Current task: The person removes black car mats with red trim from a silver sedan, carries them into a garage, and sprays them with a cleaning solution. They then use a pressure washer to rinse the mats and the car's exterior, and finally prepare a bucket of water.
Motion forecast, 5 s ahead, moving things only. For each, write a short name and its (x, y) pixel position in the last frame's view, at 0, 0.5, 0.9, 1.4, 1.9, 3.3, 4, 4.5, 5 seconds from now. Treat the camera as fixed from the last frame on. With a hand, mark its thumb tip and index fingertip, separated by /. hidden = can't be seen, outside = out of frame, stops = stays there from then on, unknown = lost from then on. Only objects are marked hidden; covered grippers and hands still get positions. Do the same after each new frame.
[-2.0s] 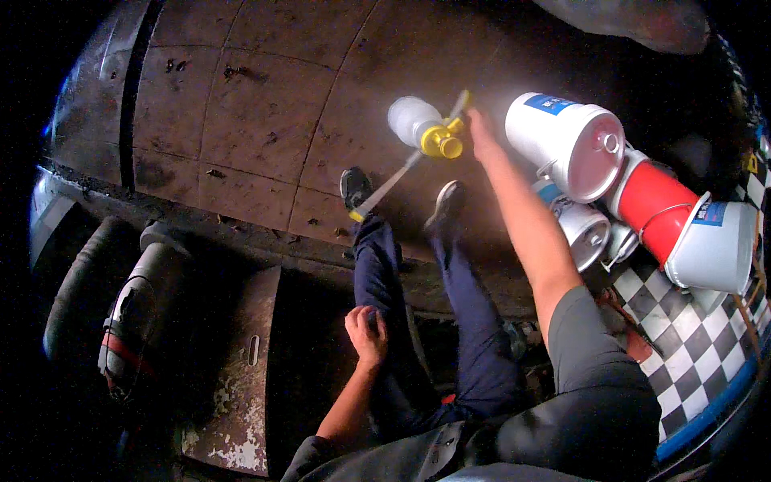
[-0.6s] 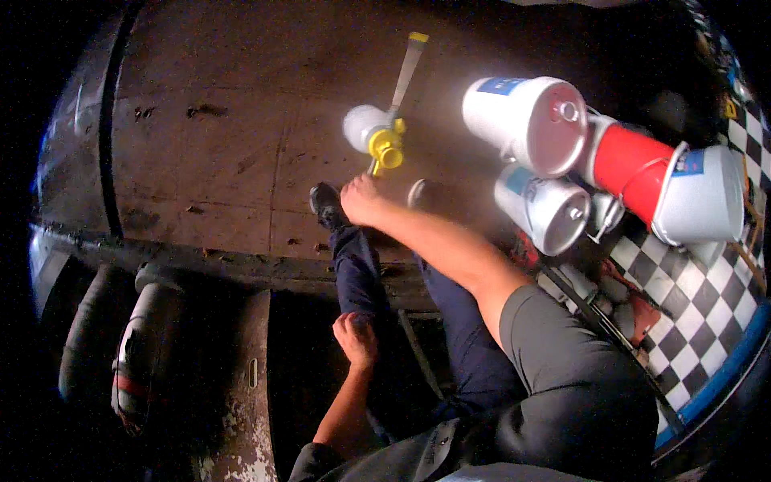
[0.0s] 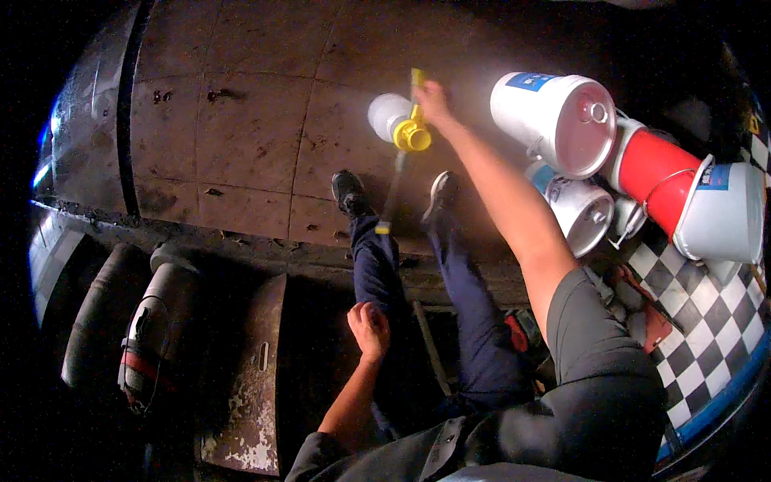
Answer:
yellow and gray pump sprayer head with wand: (411, 134) (389, 144) (388, 144) (385, 141) (381, 153) (548, 147) stops
white lidded bucket with spout: (576, 212) (576, 212) (576, 212) (576, 212) (576, 212) (576, 212) (576, 212) (609, 217) (595, 214)
small white spout cap: (599, 217) (599, 217) (599, 217) (599, 217) (599, 217) (599, 217) (599, 217) (599, 217) (563, 200)
left hand: (378, 314)/(372, 304) (375, 320)/(368, 310) (373, 319)/(367, 311) (373, 318)/(369, 310) (373, 318)/(369, 311) (382, 316)/(380, 311) (401, 302)/(397, 297) (492, 251)/(488, 247) (525, 188)/(521, 195)
right hand: (411, 90)/(413, 91) (379, 203)/(389, 189) (416, 150)/(416, 114) (358, 113)/(357, 101) (391, 191)/(402, 177) (542, 162)/(534, 153) (558, 222)/(552, 221) (579, 210)/(586, 212) (577, 207)/(585, 200)

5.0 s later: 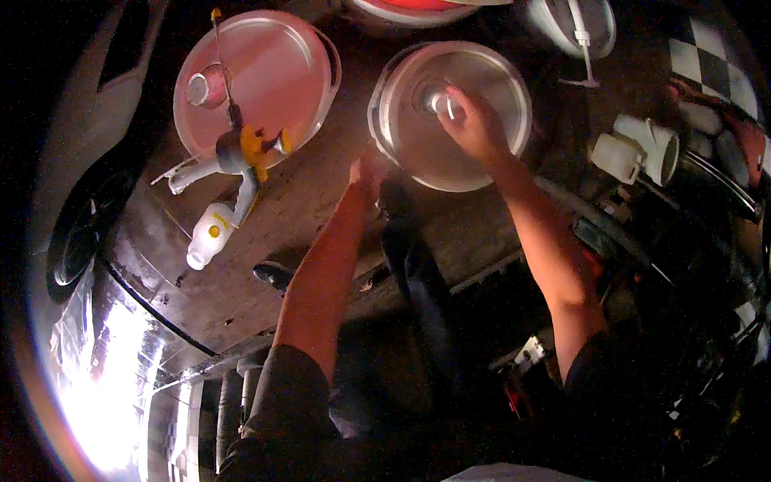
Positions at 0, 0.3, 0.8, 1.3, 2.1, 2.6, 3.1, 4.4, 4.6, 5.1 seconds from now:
white lidded bucket with spout: (451, 116) (449, 114) (456, 112) (444, 132) (269, 416) (227, 385) (262, 313) (251, 311) (250, 311) (246, 316)
small white spout cap: (445, 105) (435, 101) (494, 91) (518, 240) hidden hidden hidden hidden hidden hidden
left hand: (369, 144)/(381, 150) (363, 127)/(367, 130) (402, 85)/(404, 99) (460, 195)/(446, 195) outside (261, 453)/(257, 442) (253, 416)/(248, 411) (233, 385)/(228, 379) (230, 388)/(226, 380) (225, 389)/(221, 382)
right hand: (438, 116)/(447, 90) (435, 113)/(440, 89) (478, 102)/(494, 79) (519, 230)/(514, 229) unknown

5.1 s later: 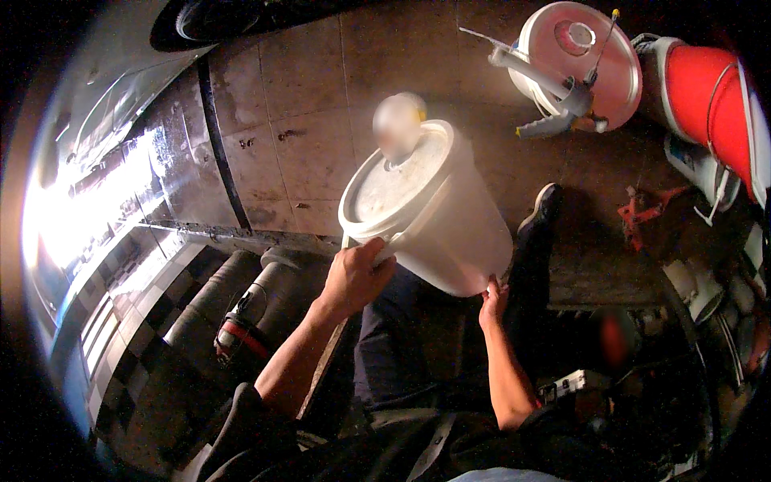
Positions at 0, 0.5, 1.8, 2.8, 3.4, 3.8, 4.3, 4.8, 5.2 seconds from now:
white lidded bucket with spout: (425, 208) (426, 209) (427, 210) (430, 207) (430, 198) (424, 201) (440, 244) (592, 239) (651, 212)
small white spout cap: hidden hidden hidden hidden hidden hidden hidden (599, 304) (591, 325)
left hand: (389, 264)/(384, 254) (388, 263)/(383, 251) (392, 261)/(386, 252) (393, 253)/(387, 241) (398, 264)/(393, 253) (403, 297)/(396, 285) (463, 359)/(453, 353) (600, 306)/(595, 298) (663, 256)/(664, 247)
right hand: (494, 277)/(496, 274) (493, 280)/(496, 280) (492, 280)/(497, 280) (494, 274)/(496, 276) (499, 258)/(500, 251) (502, 251)/(500, 246) (519, 238)/(512, 231) (595, 303)/(603, 292) (587, 323)/(595, 317)

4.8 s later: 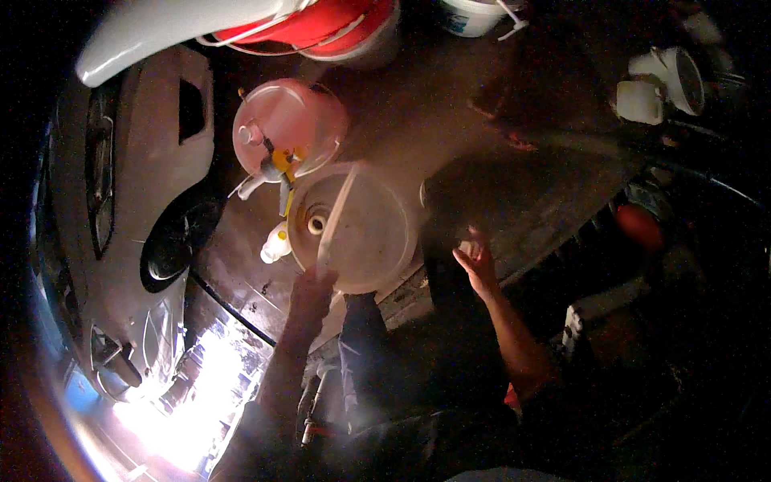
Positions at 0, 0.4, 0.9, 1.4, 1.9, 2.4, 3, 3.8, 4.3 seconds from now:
yellow and gray pump sprayer head with wand: (277, 165) (277, 165) (277, 165) (277, 165) (277, 165) (277, 165) (283, 167) (217, 270) (179, 364)
white sprayer bottle with yellow valve: (277, 243) (277, 243) (277, 243) (277, 243) (277, 243) (277, 243) (282, 245) (267, 409) (267, 423)
white lidded bucket with spout: (352, 227) (420, 128) (427, 118) (427, 118) (427, 118) (427, 118) (427, 118) (427, 118) hidden
small white spout cap: (465, 247) (504, 265) (460, 154) (404, 103) (398, 108) (387, 118) (387, 118) hidden hidden
left hand: (332, 282)/(334, 278) (407, 162)/(409, 152) (358, 121)/(350, 125) (349, 287)/(350, 288) (345, 294)/(348, 298) (291, 260)/(289, 266) (289, 234)/(297, 230) (277, 401)/(285, 400) (272, 412)/(274, 408)
right hand: (455, 252)/(469, 232) (495, 268)/(504, 254) (464, 166)/(477, 143) (414, 114)/(408, 93) (412, 119)/(397, 92) (292, 173)/(304, 171) (293, 174)/(298, 173) (224, 278)/(213, 261) (174, 360)/(169, 355)

